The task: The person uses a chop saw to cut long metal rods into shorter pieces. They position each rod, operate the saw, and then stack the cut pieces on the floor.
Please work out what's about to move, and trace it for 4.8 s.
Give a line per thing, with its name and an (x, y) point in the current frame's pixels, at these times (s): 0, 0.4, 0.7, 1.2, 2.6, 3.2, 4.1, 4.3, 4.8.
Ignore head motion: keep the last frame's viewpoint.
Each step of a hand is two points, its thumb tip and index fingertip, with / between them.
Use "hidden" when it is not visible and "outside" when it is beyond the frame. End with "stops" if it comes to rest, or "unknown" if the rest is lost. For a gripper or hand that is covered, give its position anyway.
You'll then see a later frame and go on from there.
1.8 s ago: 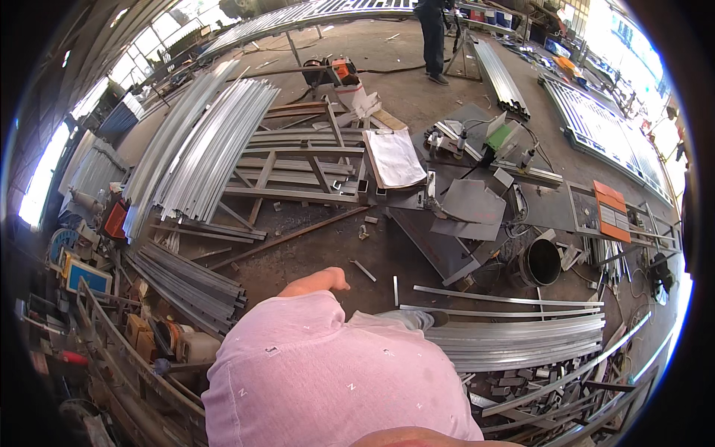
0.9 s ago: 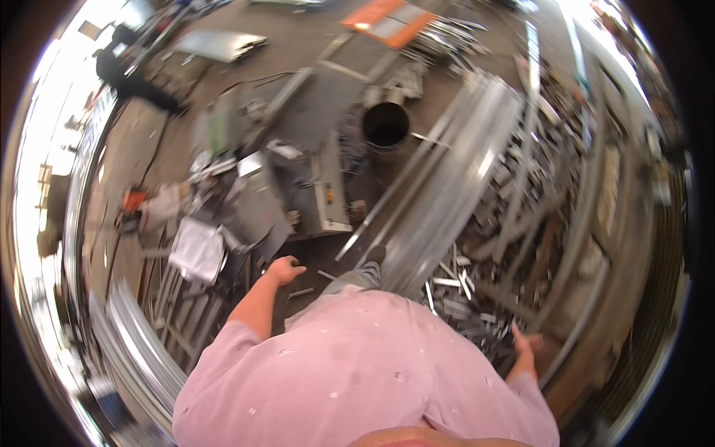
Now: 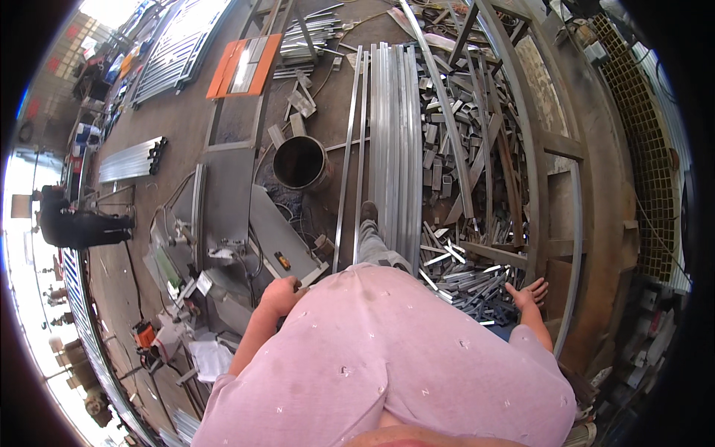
left hand: (307, 291)/(297, 288) (301, 228)/(291, 220) (286, 198)/(277, 193) (281, 167)/(273, 166) (303, 4)/(299, 8) outside outside outside outside

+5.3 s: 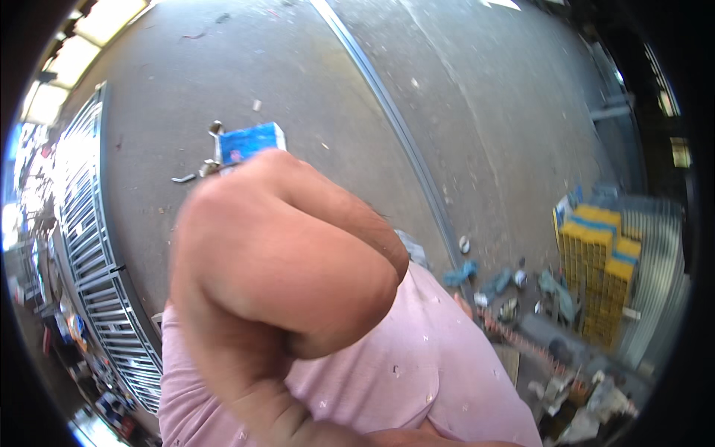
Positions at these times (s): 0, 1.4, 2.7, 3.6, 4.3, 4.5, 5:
left hand: (375, 414)/(293, 329) (197, 104)/(195, 109) (107, 60)/(107, 65) (111, 75)/(111, 82) (90, 77)/(90, 80) (89, 74)/(90, 73) (71, 94)/(73, 95)
right hand: (458, 295)/(451, 297) (308, 16)/(316, 27) outside outside/(134, 2) (114, 11)/(120, 13) (98, 20)/(103, 22) (83, 45)/(89, 44)

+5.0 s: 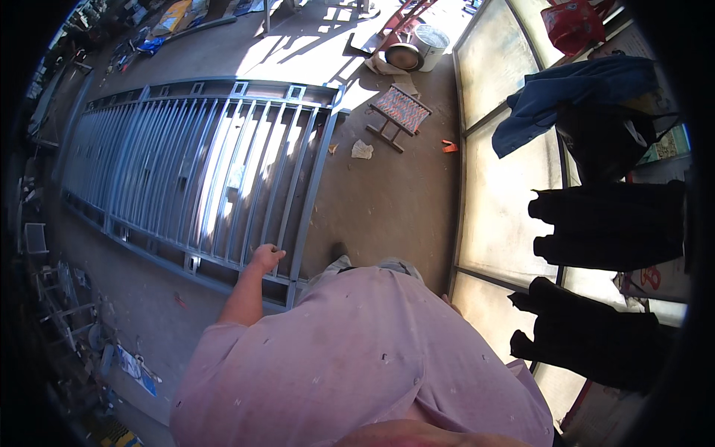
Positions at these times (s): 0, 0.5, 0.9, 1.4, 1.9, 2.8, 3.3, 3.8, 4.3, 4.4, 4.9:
left hand: (281, 252)/(276, 253) (279, 236)/(275, 245) (277, 210)/(273, 219) (265, 119)/(265, 125) (280, 106)/(274, 113) outside outside outside outside outside outside
right hand: (442, 292)/(430, 301) (472, 192)/(461, 206) (453, 121)/(443, 137) (438, 104)/(431, 121) (418, 65)/(413, 79) (426, 38)/(419, 50) outside/(386, 7) outside outside outside outside/(444, 3)

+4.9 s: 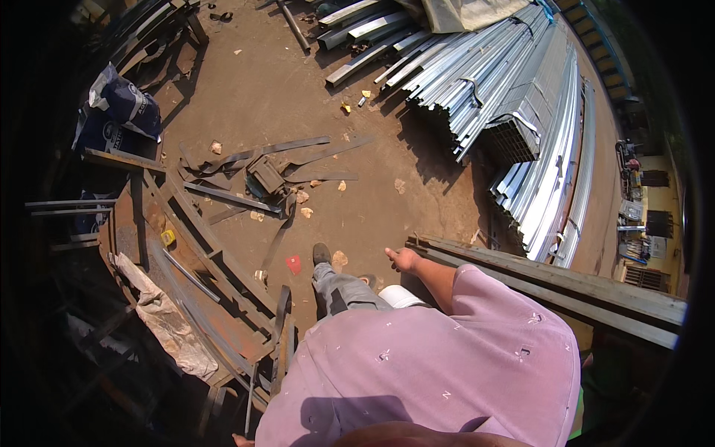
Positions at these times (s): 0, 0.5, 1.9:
left hand: (228, 416)/(237, 422) (231, 280)/(229, 288) (223, 144)/(215, 151)
right hand: (382, 250)/(390, 261) (411, 222)/(403, 235) (437, 91)/(424, 107)

